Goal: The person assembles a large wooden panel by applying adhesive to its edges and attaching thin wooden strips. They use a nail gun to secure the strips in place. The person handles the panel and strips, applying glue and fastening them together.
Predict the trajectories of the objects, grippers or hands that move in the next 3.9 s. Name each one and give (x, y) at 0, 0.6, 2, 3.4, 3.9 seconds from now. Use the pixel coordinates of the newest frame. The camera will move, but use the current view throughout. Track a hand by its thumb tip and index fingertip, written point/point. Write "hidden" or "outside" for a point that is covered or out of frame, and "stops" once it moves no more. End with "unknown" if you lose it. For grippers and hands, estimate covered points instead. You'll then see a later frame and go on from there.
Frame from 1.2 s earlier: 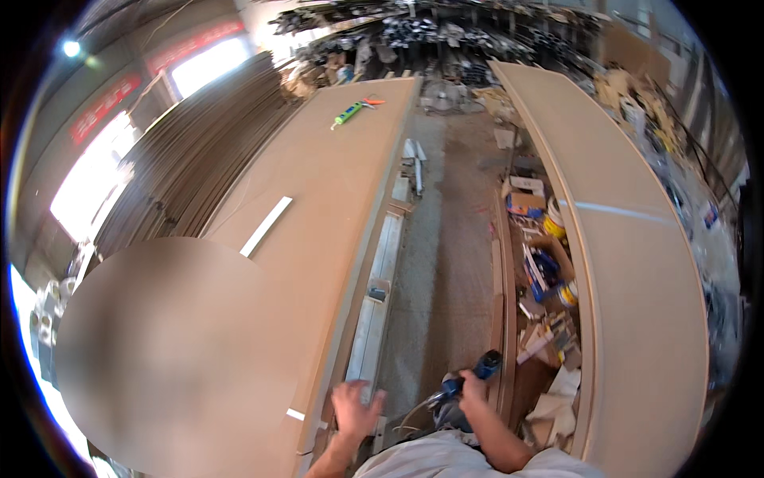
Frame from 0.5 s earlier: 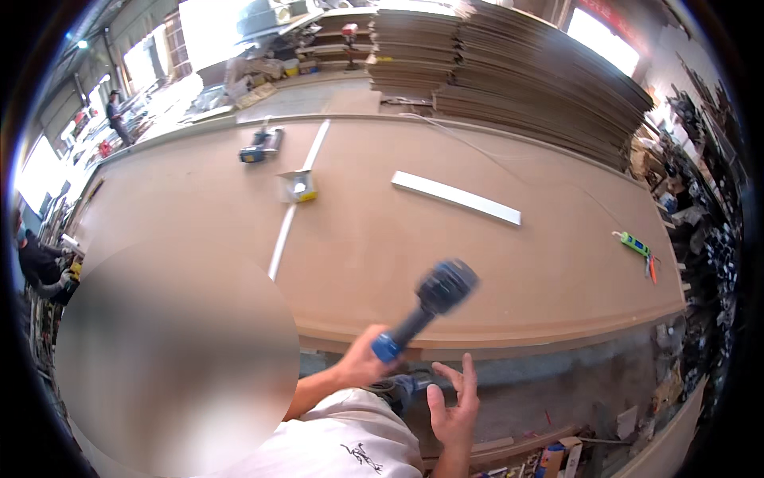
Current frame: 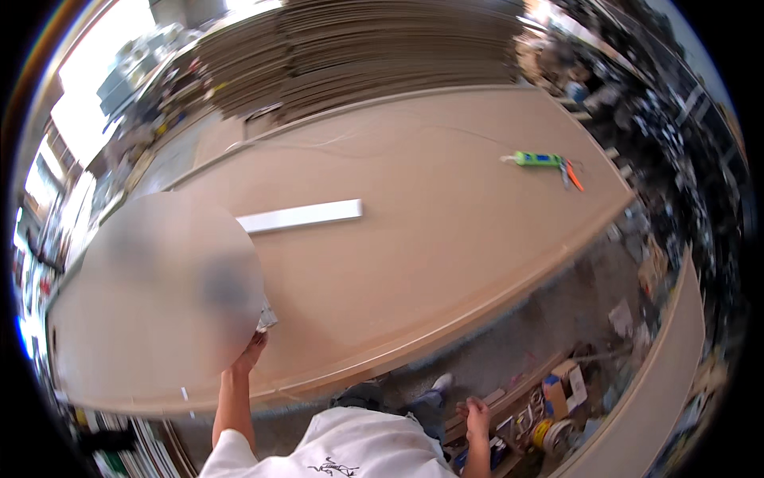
left hand: (237, 326)/(245, 326) (310, 363)/(291, 363) (377, 442)/(360, 444) outside (146, 476)/(146, 476)
right hand: (469, 400)/(468, 397) (536, 357)/(532, 358) (438, 363)/(435, 358) (169, 469)/(168, 463) (134, 443)/(135, 436)

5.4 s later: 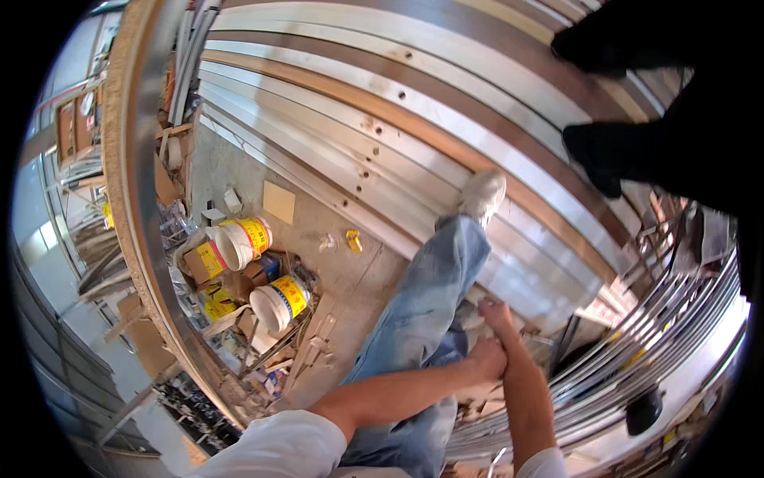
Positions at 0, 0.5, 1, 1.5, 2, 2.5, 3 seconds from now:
left hand: (497, 373)/(494, 364) (559, 335)/(549, 319) (572, 344)/(567, 311) (564, 327)/(554, 311) (575, 313)/(564, 314) (596, 310)/(582, 310) (569, 319)/(562, 303)
right hand: (482, 298)/(486, 290) (593, 299)/(572, 260) (617, 304)/(593, 254) (580, 266)/(552, 253) (589, 223)/(604, 216) (599, 173)/(600, 156) (569, 214)/(585, 181)

